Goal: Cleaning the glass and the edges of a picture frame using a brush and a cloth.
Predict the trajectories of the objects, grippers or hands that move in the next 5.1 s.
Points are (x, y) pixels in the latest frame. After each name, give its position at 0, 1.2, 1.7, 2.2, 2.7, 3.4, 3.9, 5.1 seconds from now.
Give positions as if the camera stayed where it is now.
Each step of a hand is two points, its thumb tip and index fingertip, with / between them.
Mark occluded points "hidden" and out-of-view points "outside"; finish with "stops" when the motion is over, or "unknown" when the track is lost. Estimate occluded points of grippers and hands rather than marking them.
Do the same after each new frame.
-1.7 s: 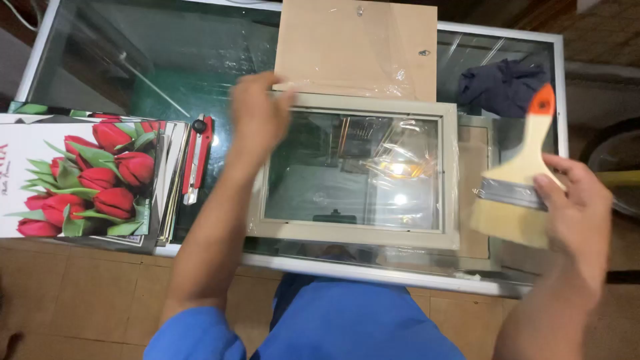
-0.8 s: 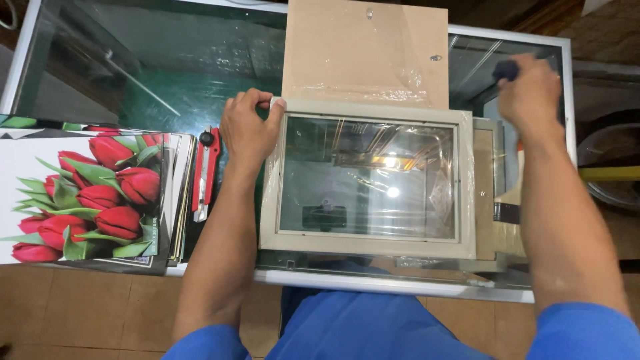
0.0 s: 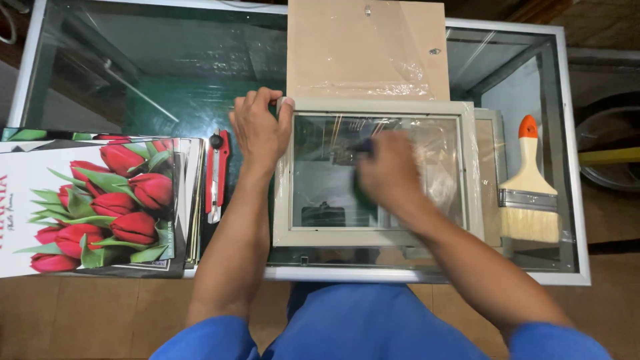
dark navy cloth: (364, 149) (388, 157) (392, 189) (393, 160) (461, 126) (412, 122) (319, 136) (332, 190)
cream picture frame with glass: (377, 173) (398, 170) (398, 170) (398, 170) (390, 165) (390, 173) stops
left hand: (290, 103)/(280, 99) (386, 174)/(380, 150) (372, 178)/(387, 175) (414, 190)/(415, 148) (293, 96)/(286, 79) (302, 104)/(294, 99) stops
right hand: (359, 157)/(367, 150) (385, 182)/(400, 118) (408, 163)/(392, 171) (412, 152)/(384, 157) (474, 109)/(468, 126) (406, 129)/(424, 132) (321, 156)/(333, 135) (345, 207)/(330, 183)

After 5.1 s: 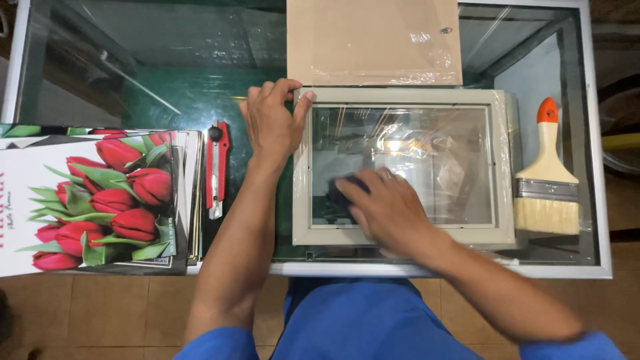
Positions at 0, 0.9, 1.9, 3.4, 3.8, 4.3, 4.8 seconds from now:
dark navy cloth: (343, 191) (336, 190) (364, 177) (432, 178) (430, 124) (416, 125) (380, 122)
right hand: (356, 207)/(340, 181) (355, 202)/(335, 187) (380, 190)/(370, 171) (442, 197)/(432, 175) (433, 141)/(432, 117) (421, 141)/(418, 116) (391, 133)/(384, 111)

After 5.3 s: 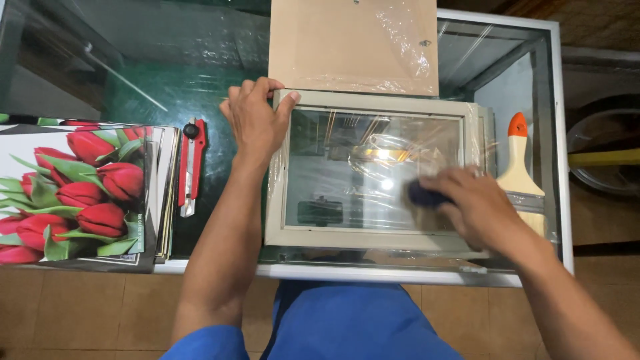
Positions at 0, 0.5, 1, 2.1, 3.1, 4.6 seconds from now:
dark navy cloth: (424, 194) (332, 181) (351, 182) (427, 162) (336, 184) (405, 152)
right hand: (443, 210)/(423, 185) (345, 190)/(332, 171) (359, 197)/(346, 173) (426, 178)/(425, 153) (346, 199)/(333, 175) (404, 168)/(409, 145)

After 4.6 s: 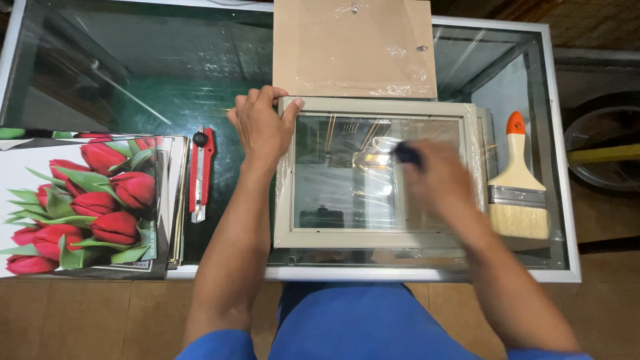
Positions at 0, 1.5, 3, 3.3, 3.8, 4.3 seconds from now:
dark navy cloth: (407, 155) (362, 197) (369, 149) (400, 174) (369, 197) (365, 203)
right hand: (406, 170)/(411, 148) (377, 208)/(358, 189) (373, 162)/(371, 138) (406, 186)/(399, 166) (383, 212)/(372, 189) (378, 220)/(365, 195)

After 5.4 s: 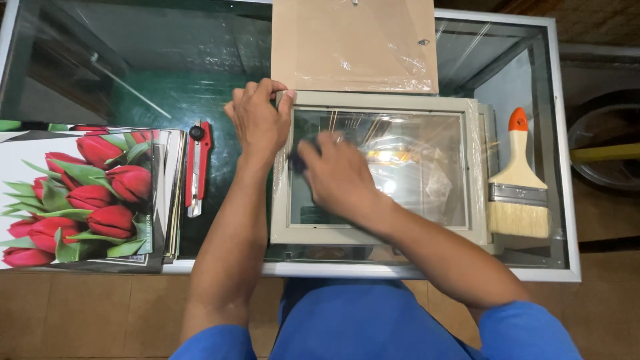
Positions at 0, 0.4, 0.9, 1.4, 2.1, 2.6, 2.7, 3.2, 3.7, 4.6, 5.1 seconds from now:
dark navy cloth: (300, 158) (450, 161) (346, 145) (447, 137) (451, 141) (455, 141) (455, 143) (323, 136) (425, 146) (361, 150) (424, 134)
right hand: (310, 172)/(304, 147) (442, 171)/(457, 154) (348, 159)/(357, 141) (438, 142)/(458, 130) (447, 139)/(462, 131) (447, 139)/(463, 130) (449, 140)/(463, 131) (322, 149)/(324, 123) (426, 161)/(427, 138) (358, 163)/(366, 143) (417, 145)/(432, 129)

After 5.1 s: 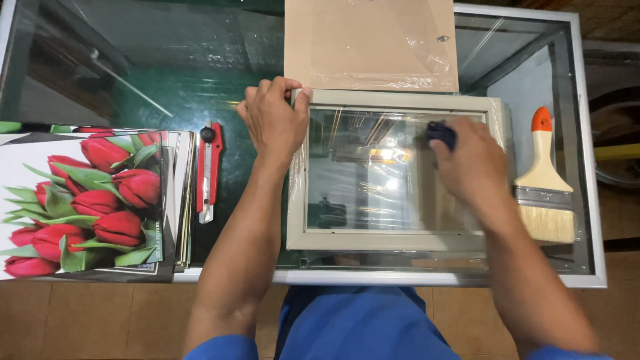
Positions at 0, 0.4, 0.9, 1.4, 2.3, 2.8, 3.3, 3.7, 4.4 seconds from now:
dark navy cloth: (440, 135) (358, 184) (334, 144) (448, 136) (473, 183) (432, 164) (314, 150) (453, 134) (335, 224)
right hand: (433, 146)/(448, 129) (363, 200)/(359, 174) (336, 157)/(343, 135) (441, 145)/(453, 129) (466, 194)/(490, 177) (426, 178)/(438, 163) (316, 164)/(326, 144) (446, 146)/(461, 138) (346, 229)/(324, 212)

